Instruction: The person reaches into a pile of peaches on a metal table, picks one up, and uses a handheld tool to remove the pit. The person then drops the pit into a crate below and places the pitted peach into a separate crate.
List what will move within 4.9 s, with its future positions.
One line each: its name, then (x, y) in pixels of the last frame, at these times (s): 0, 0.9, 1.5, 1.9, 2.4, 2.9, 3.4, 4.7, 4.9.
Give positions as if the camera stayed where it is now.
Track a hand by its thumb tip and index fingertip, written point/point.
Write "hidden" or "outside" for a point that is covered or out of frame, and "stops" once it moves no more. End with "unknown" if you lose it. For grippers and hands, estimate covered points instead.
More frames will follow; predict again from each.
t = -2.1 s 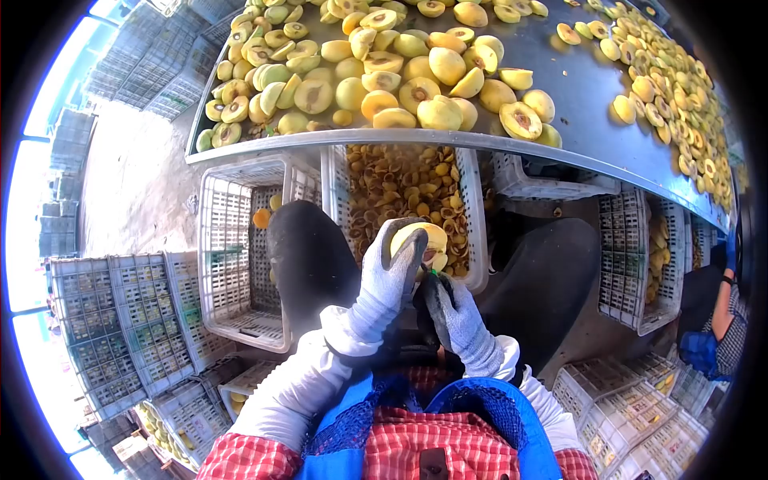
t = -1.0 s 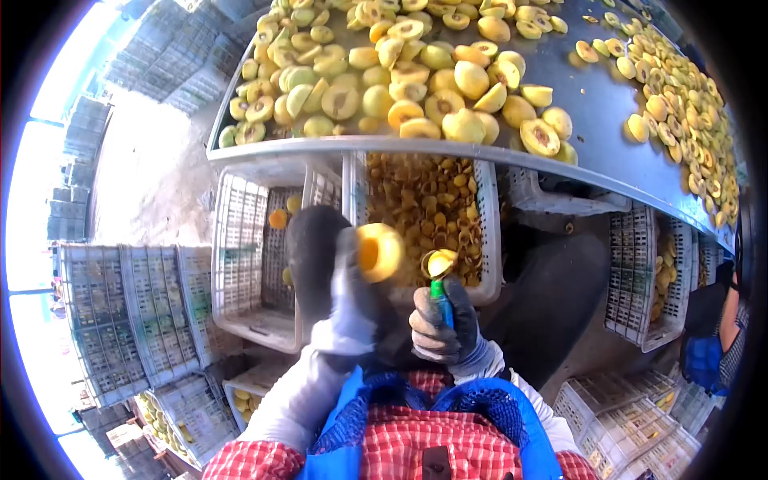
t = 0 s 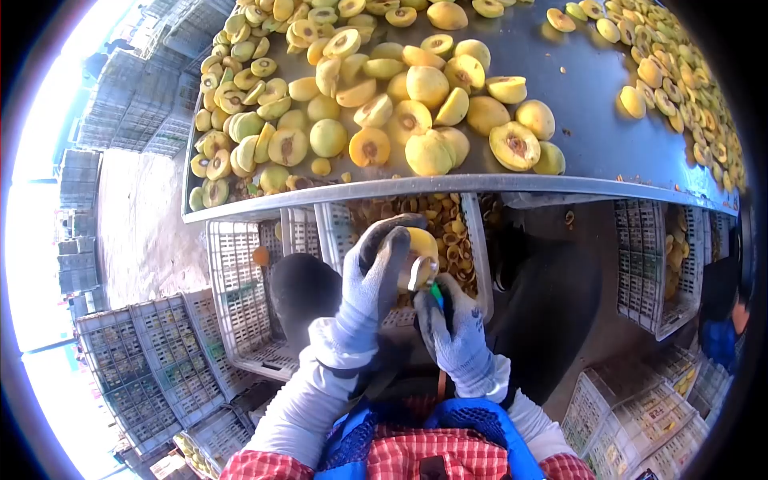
pitting tool with green and blue handle: (436, 293) (455, 343) (437, 382) (399, 363) (413, 346) (455, 277) (460, 296) (420, 347) (417, 326)
yellow peach half: (416, 252) (445, 317) (445, 337) (398, 323) (242, 282) hidden hidden hidden hidden
orange-yellow peach half: (370, 146) (370, 146) (370, 146) (370, 146) (370, 146) (376, 169) (411, 277) (363, 295) hidden
left hand: (406, 231)/(413, 220) (440, 310)/(439, 284) (433, 324)/(452, 311) (388, 310)/(401, 298) (257, 270)/(243, 257) (394, 180)/(366, 151) (424, 283)/(423, 267) (300, 295)/(325, 289) (292, 238)/(266, 219)
right hand: (423, 306)/(422, 296) (443, 358)/(451, 324) (447, 371)/(424, 401) (405, 339)/(405, 381) (420, 327)/(404, 365) (439, 286)/(429, 287) (443, 310)/(453, 288) (431, 326)/(416, 366) (424, 307)/(404, 337)

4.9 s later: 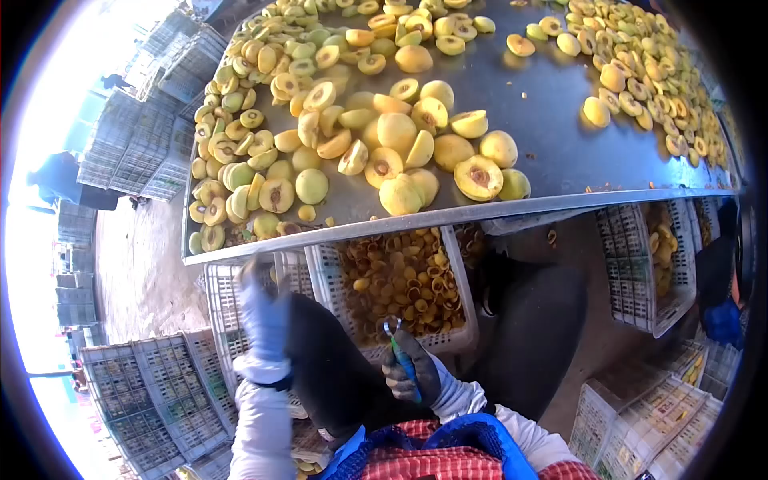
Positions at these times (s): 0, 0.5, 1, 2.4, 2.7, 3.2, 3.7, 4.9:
pitting tool with green and blue handle: (398, 350) (451, 298) (428, 339) (369, 391) (388, 387) (398, 335) (373, 364) (411, 308)
large yellow peach half: (401, 194) (406, 257) (402, 318) (364, 344) (319, 342) (360, 347) (339, 343) hidden
left hand: (284, 277)/(259, 261) (409, 276)/(388, 224) (396, 315)/(388, 284) (329, 336)/(359, 317) (304, 337)/(320, 321) (355, 338)/(361, 322) (321, 339)/(334, 327) (264, 164)/(234, 159)
right hand: (404, 333)/(387, 360) (443, 306)/(430, 310) (419, 352)/(422, 341) (367, 370)/(360, 393) (392, 374)/(377, 399) (385, 354)/(387, 333) (387, 376)/(374, 352) (405, 324)/(413, 296)

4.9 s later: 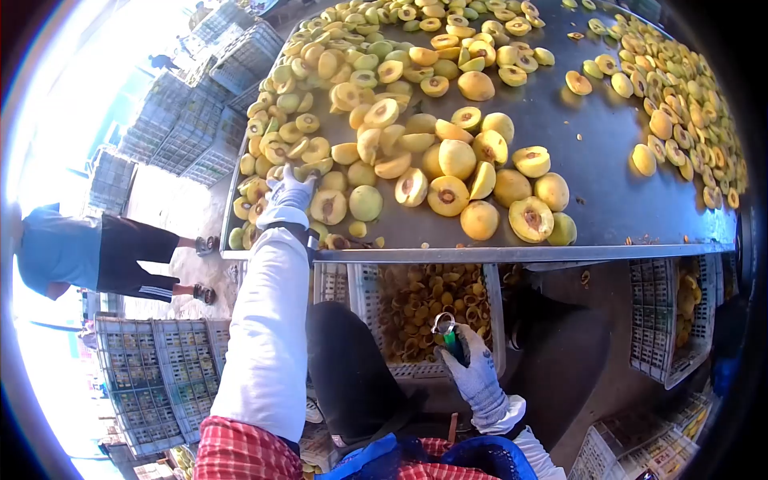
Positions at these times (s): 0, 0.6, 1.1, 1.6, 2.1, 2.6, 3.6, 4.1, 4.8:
pitting tool with green and blue handle: (450, 338) (458, 329) (439, 375) (453, 383) (449, 400) (439, 385) (424, 371) (437, 385) (429, 380)
yellow peach half: hidden (347, 240) (429, 350) (431, 362) (441, 373) (290, 324) hidden hidden hidden
small yellow-green peach half: hidden hidden (317, 246) (317, 246) (317, 246) (317, 246) (416, 344) (423, 360) (422, 366)
left hand: (319, 173)/(287, 163) (355, 235)/(346, 217) (410, 335)/(418, 319) (423, 348)/(431, 331) (439, 364)/(442, 344) (301, 328)/(289, 316) (398, 336)/(399, 315) (412, 370)/(406, 336) (421, 353)/(433, 344)
right hand: (442, 353)/(454, 327) (444, 347)/(446, 332) (428, 387)/(438, 372) (444, 389)/(457, 378) (440, 410)/(441, 409) (450, 369)/(431, 399) (417, 379)/(424, 365) (429, 399)/(433, 379) (423, 393)/(420, 379)

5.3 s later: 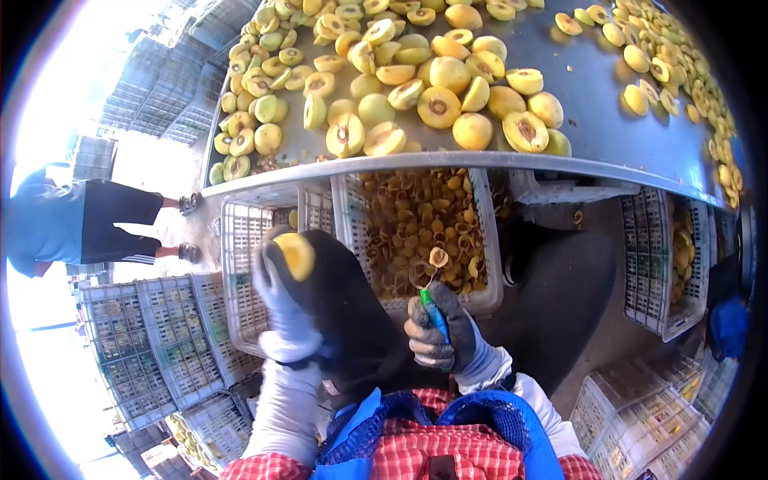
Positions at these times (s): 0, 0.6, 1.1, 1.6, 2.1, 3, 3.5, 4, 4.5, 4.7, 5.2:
pitting tool with green and blue handle: (430, 305) (426, 254) (445, 270) (472, 285) (461, 319) (428, 299) (476, 237) (475, 269) (479, 294) (481, 293) (467, 288)
orange-yellow peach half: (344, 136) (362, 132) (419, 240) (448, 255) (457, 269) (254, 233) hidden hidden hidden hidden hidden
pale yellow peach half: (384, 139) (384, 139) (384, 139) (384, 139) (384, 139) (384, 139) (420, 129) (457, 236) (462, 259) stops
left hand: (289, 245)/(296, 237) (367, 138)/(348, 123) (417, 233)/(409, 213) (442, 244)/(441, 223) (455, 260)/(460, 246) (272, 232)/(247, 218) (441, 142)/(427, 116) (451, 218)/(457, 204) (467, 247)/(464, 230) (469, 250)/(466, 236) (460, 246)/(465, 230)
right hand: (440, 282)/(425, 319) (431, 248)/(416, 274) (426, 288)/(434, 273) (458, 303)/(458, 285) (473, 297)/(452, 343) (436, 283)/(418, 312) (465, 253)/(453, 251) (467, 273)/(471, 264) (472, 304)/(477, 278) (471, 305)/(468, 283) (457, 302)/(455, 282)

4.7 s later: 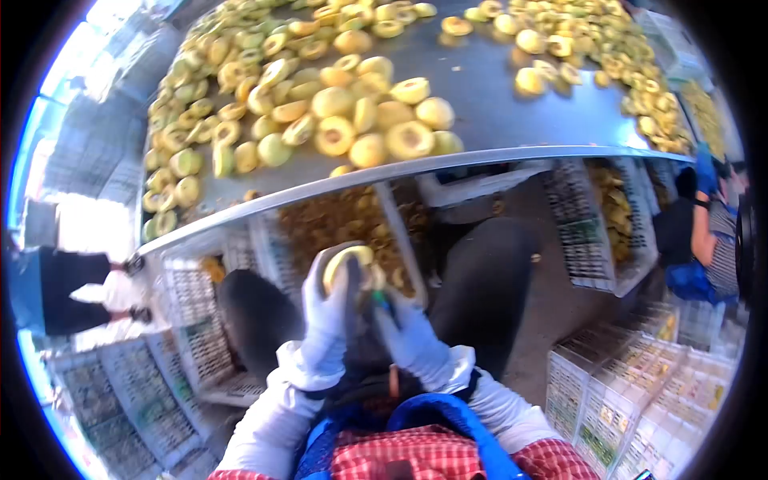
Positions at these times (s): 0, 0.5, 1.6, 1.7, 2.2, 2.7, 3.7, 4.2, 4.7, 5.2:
pitting tool with green and blue handle: (379, 298) (372, 296) (371, 325) (371, 330) (367, 294) (378, 263) (336, 252) (344, 305) (326, 275) (347, 251)
pale yellow peach half: (352, 269) (356, 271) (355, 280) (356, 282) (310, 301) (222, 308) hidden hidden hidden hidden
yellow peach half: (246, 156) (246, 156) (246, 156) (246, 156) (246, 156) (246, 156) (308, 229) (331, 271) hidden hidden
pale green peach half: (274, 150) (274, 150) (274, 150) (274, 150) (274, 150) (274, 150) (274, 150) (274, 150) (274, 150) (300, 207)
left hand: (350, 260)/(352, 249) (344, 259)/(351, 244) (368, 274)/(367, 255) (369, 278)/(364, 254) (295, 284)/(312, 274) (229, 304)/(212, 287) (285, 213)/(297, 198) (304, 249)/(324, 246) (256, 183)/(240, 170) (285, 197)/(299, 182)
right hand: (371, 310)/(366, 291) (364, 310)/(360, 293) (378, 303)/(369, 347) (376, 306)/(370, 346) (350, 314)/(350, 313) (356, 278)/(356, 272) (332, 266)/(335, 260) (351, 289)/(340, 322) (335, 267)/(323, 297) (339, 257)/(342, 252)

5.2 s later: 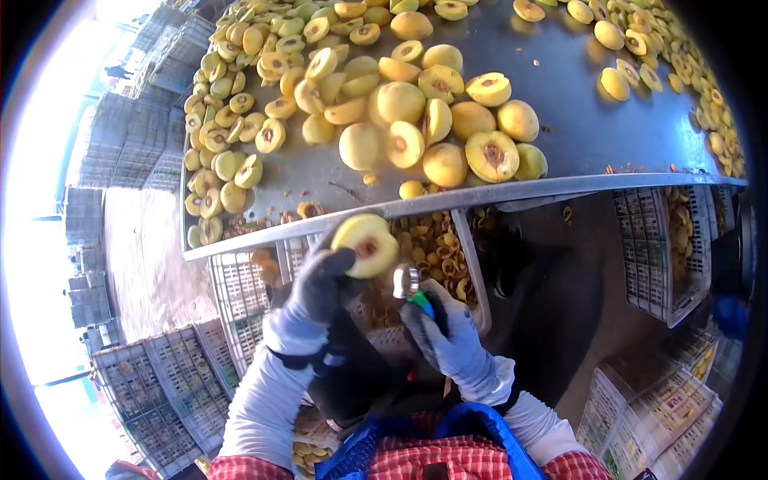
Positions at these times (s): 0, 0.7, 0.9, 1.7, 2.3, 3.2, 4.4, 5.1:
pitting tool with green and blue handle: (419, 300) (438, 344) (442, 352) (442, 362) (440, 359) (403, 374) (435, 336) (430, 334)
pale green peach half: (365, 245) (414, 313) (418, 331) (414, 330) (433, 331) (255, 318) hidden hidden
green peach half: (529, 162) (529, 162) (529, 162) (529, 162) (529, 162) (529, 162) (375, 186) (377, 210)
left hand: (348, 246)/(363, 212) (416, 312)/(418, 288) (418, 333)/(419, 298) (415, 333)/(423, 305) (442, 329)/(445, 314) (264, 322)/(251, 305) (380, 160)/(349, 124) (352, 312)/(393, 280)
right hand: (410, 310)/(412, 298) (428, 359)/(434, 332) (429, 368)/(438, 338) (432, 380)/(432, 350) (433, 372)/(424, 364) (407, 350)/(399, 374) (438, 328)/(425, 330) (407, 352)/(420, 333)

